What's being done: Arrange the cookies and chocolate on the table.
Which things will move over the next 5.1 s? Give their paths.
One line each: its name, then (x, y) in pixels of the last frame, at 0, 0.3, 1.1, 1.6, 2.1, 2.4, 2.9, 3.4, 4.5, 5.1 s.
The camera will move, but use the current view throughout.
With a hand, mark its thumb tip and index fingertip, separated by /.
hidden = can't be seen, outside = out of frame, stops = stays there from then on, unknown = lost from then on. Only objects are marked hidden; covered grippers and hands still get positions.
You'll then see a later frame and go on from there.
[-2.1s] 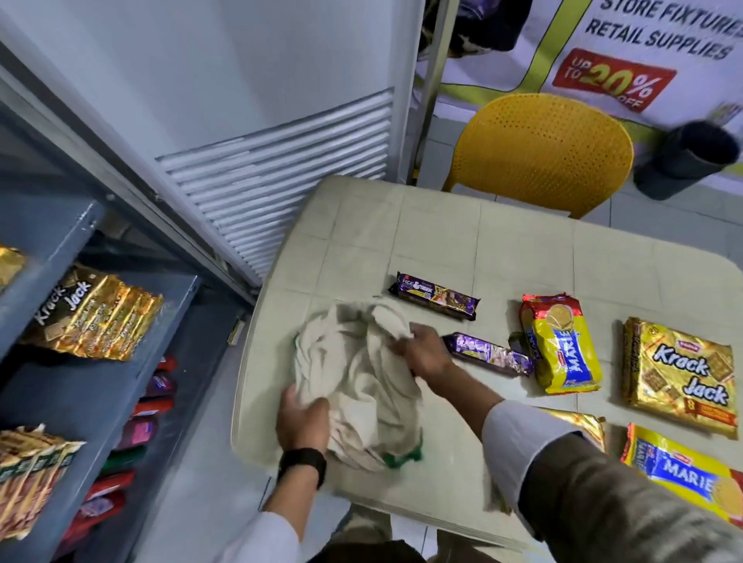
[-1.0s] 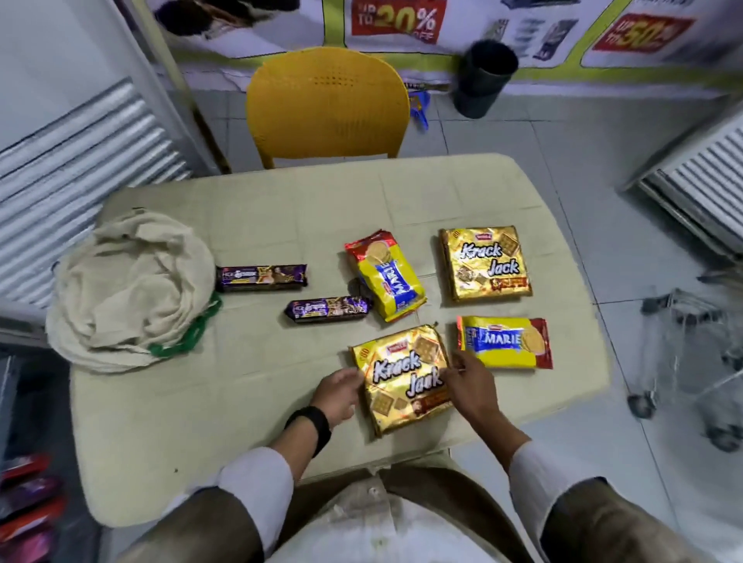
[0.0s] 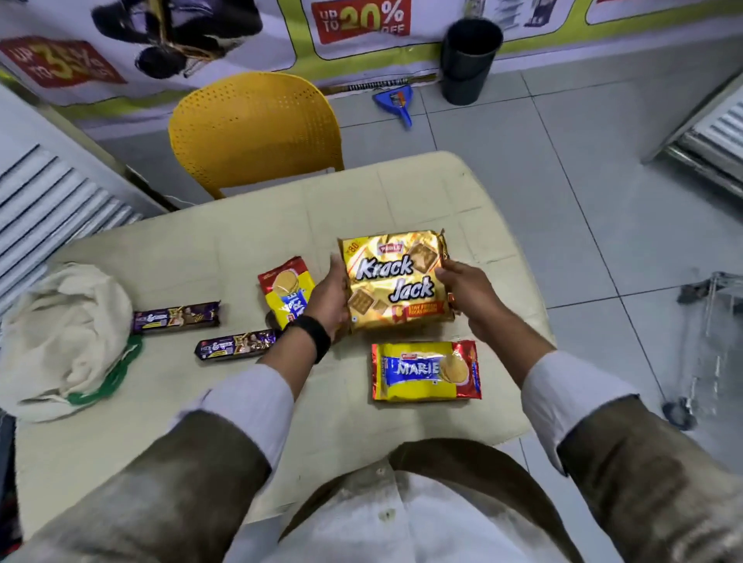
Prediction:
gold Krack Jack biscuit pack: (395, 279) (410, 270) stops
yellow Marie biscuit pack: (425, 370) (425, 370) (397, 374) (285, 301) (291, 296) (287, 280) (290, 273) stops
yellow Marie biscuit pack: (287, 290) (287, 290) (287, 290) (287, 290) (288, 303) (289, 312) (289, 303) stops
purple Hide & Seek cookie pack: (237, 346) (237, 346) (237, 346) (237, 346) (237, 346) (237, 346) (237, 346) (222, 345) (168, 313) (168, 313)
left hand: (338, 256)/(356, 267) (362, 246)/(377, 261) (344, 365)/(361, 375) (238, 246)/(262, 271) (272, 250)/(277, 270) (254, 271)/(265, 283) (190, 317)/(198, 324) (163, 342)/(170, 340) (213, 364)/(217, 357) (371, 281)/(365, 285)
right hand: (439, 273)/(434, 264) (450, 273)/(442, 261) (424, 371)/(424, 359) (305, 337)/(302, 326) (305, 312)/(301, 317) (311, 269)/(308, 269) (299, 323)/(298, 326) (222, 337)/(241, 330) (273, 366)/(280, 339) (473, 266)/(465, 270)

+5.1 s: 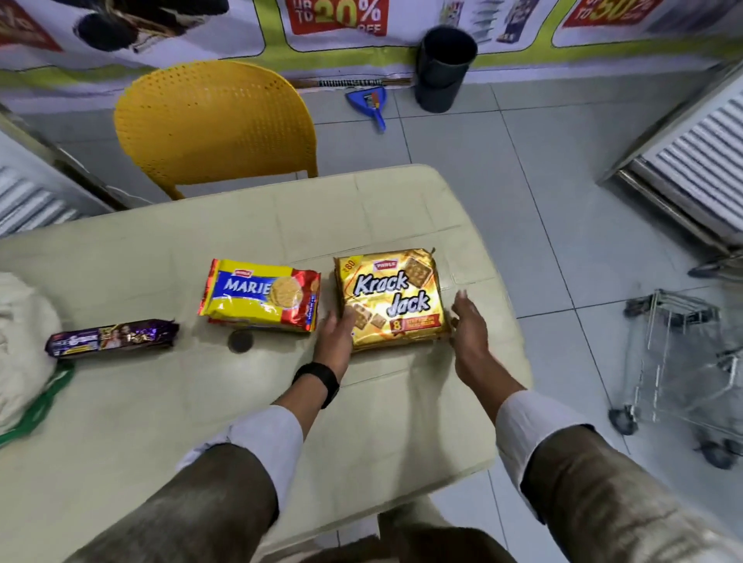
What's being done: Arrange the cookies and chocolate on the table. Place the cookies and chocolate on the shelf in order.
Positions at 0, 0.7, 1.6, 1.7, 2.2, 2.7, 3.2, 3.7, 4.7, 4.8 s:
gold Krack Jack biscuit pack: (390, 296) (400, 321) hidden hidden hidden outside outside outside stops
gold Krack Jack biscuit pack: (395, 344) (413, 378) hidden hidden outside outside outside outside stops
left hand: (352, 305)/(343, 306) (361, 330)/(358, 320) unknown
right hand: (459, 292)/(448, 293) (454, 300)/(432, 299) unknown

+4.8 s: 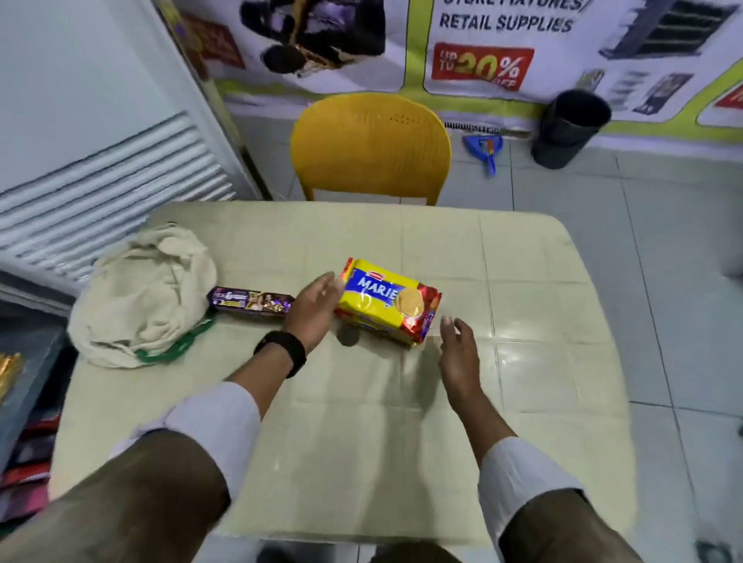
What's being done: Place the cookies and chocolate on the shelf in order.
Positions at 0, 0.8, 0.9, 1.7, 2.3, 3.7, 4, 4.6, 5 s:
yellow Marie biscuit pack: (389, 298) (380, 310) (366, 313) outside hidden hidden hidden hidden hidden
yellow Marie biscuit pack: (381, 330) (380, 343) (369, 350) outside hidden hidden hidden hidden hidden
left hand: (342, 282)/(336, 276) (344, 288)/(352, 300) (325, 297)/(336, 304) unknown
right hand: (442, 314)/(441, 323) (424, 294)/(402, 305) (414, 292)/(392, 308) outside unknown

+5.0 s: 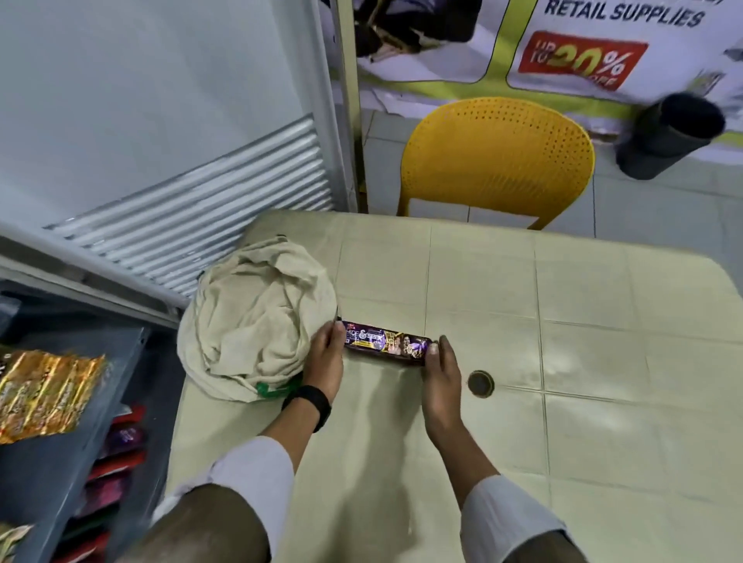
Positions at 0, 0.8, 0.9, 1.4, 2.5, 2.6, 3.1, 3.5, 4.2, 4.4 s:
purple Hide & Seek cookie pack: (385, 341) (322, 390) (194, 429) hidden hidden hidden hidden hidden hidden hidden
purple Hide & Seek cookie pack: (383, 355) (327, 417) (200, 468) hidden hidden hidden hidden hidden hidden hidden
left hand: (345, 322)/(343, 324) (248, 411)/(250, 390) (92, 484)/(105, 445) unknown
right hand: (429, 344)/(440, 338) (378, 360)/(376, 337) (274, 381)/(273, 349) unknown

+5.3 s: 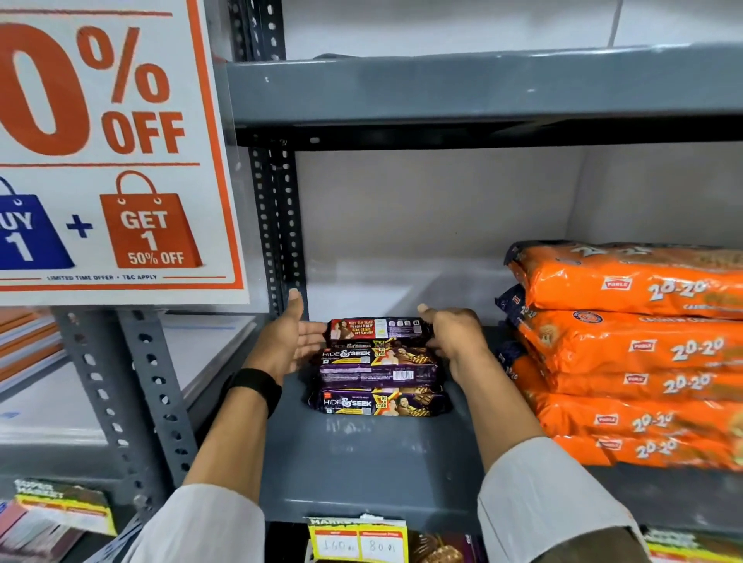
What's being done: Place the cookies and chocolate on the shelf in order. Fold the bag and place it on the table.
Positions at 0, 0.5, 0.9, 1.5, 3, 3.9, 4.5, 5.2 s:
purple Hide & Seek cookie pack: (377, 330) (374, 336) (381, 341) (383, 370) hidden hidden hidden hidden
purple Hide & Seek cookie pack: (377, 355) (377, 355) (381, 357) (386, 389) hidden hidden hidden hidden
left hand: (297, 292)/(328, 330) (299, 310)/(327, 337) (321, 328)/(339, 335) (410, 405)/(431, 389) unknown
right hand: (420, 307)/(424, 318) (438, 318)/(428, 338) (438, 323)/(429, 336) (622, 476)/(648, 413) unknown

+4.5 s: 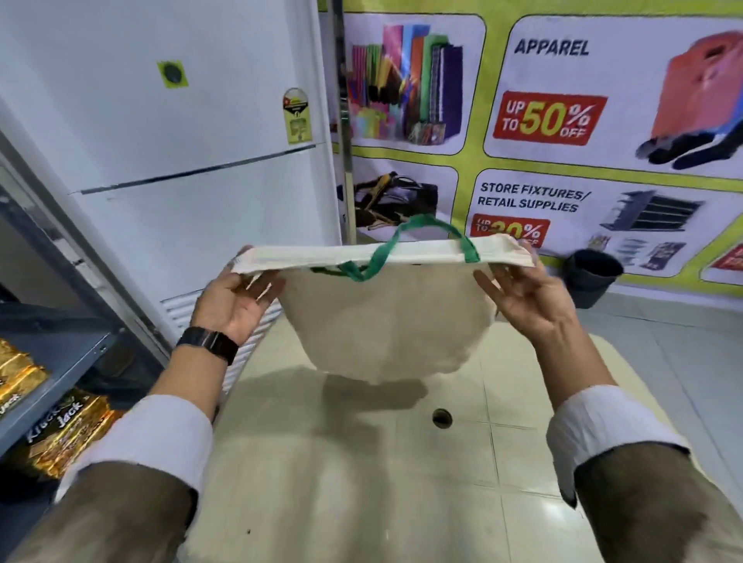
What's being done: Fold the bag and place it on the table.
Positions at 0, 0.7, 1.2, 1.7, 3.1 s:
cream cloth bag with green handles: (385, 304) (421, 439) (417, 389) (413, 394) (483, 502)
left hand: (250, 281)/(251, 255) (302, 482)/(308, 478) (332, 380)/(326, 382) (338, 397)/(336, 392) (440, 505)/(440, 498)
right hand: (512, 278)/(521, 252) (539, 525)/(533, 518) (501, 411)/(518, 408) (477, 422)/(493, 436) (533, 518)/(533, 524)

